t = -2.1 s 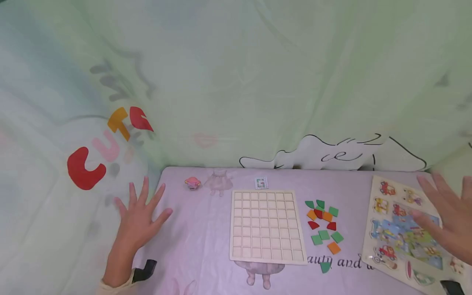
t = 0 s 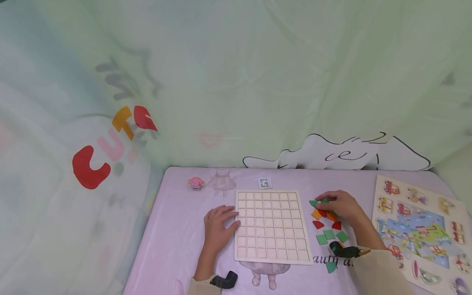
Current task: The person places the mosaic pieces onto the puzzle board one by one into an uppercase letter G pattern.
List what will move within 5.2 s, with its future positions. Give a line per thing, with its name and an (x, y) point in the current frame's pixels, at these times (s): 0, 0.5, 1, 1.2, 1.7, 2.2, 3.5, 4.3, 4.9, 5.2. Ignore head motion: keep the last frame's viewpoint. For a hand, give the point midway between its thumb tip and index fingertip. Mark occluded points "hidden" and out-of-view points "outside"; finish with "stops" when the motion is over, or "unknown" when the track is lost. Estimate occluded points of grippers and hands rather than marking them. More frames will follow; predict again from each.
green quarter-circle tile: (313, 203) (313, 203) (315, 205) (316, 206) (319, 203) (316, 197) (281, 200) (275, 203) stops
right hand: (327, 202) (327, 204) (327, 206) (328, 207) (330, 205) (322, 197) (293, 197) (287, 203) stops

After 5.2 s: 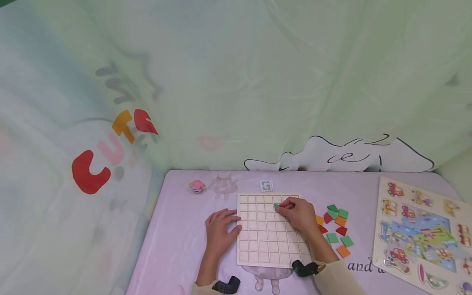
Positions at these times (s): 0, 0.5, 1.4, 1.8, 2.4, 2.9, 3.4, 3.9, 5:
orange square tile: (341, 221) (341, 221) (343, 222) (343, 223) (342, 224) (341, 219) (331, 209) (296, 207) (271, 207)
right hand: (290, 207) (292, 208) (342, 215) (351, 216) (350, 223) (347, 219) (340, 206) (307, 204) (283, 204)

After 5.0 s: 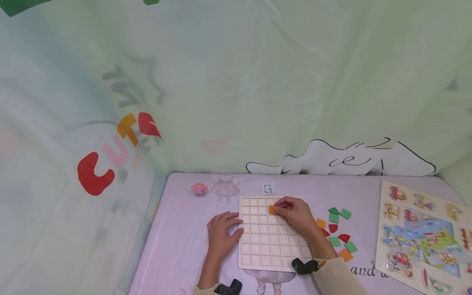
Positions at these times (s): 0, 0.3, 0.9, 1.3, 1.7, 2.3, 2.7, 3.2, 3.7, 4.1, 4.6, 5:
right hand: (285, 207) (284, 207) (283, 207) (284, 208) (284, 208) (285, 207) (302, 203) (340, 203) (351, 210) (348, 217) stops

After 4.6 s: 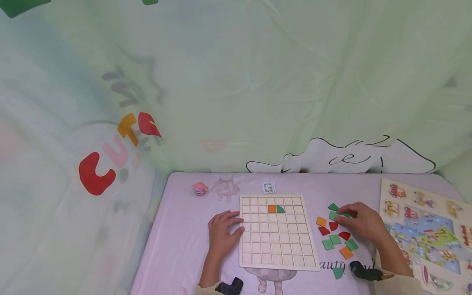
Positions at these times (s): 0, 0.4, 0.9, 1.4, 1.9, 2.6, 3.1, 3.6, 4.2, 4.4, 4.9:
green square tile: (334, 216) (333, 215) (328, 207) (295, 209) (273, 208) (264, 207) stops
right hand: (348, 216) (347, 216) (341, 205) (306, 205) (286, 206) (276, 204) (276, 205) stops

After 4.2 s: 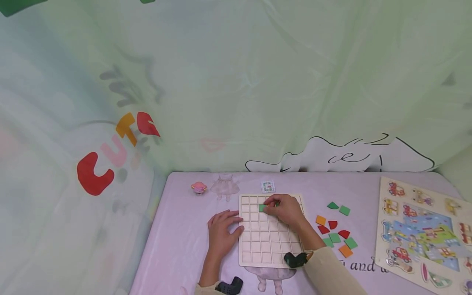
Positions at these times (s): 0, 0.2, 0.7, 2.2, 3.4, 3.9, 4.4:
right hand: (276, 206) (276, 206) (276, 207) (354, 202) (348, 206) (341, 206) (341, 208)

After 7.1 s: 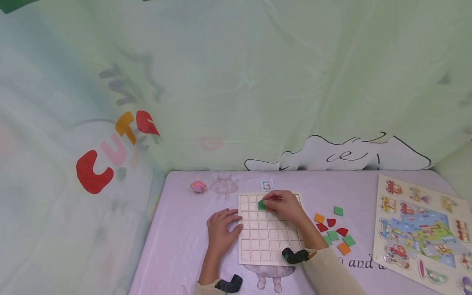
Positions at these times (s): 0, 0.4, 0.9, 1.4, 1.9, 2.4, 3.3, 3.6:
green quarter-circle tile: (262, 203) (253, 203) (253, 206) stops
right hand: (274, 200) (267, 201) (266, 204) (266, 204) (265, 205) (265, 206) (286, 205) (313, 202)

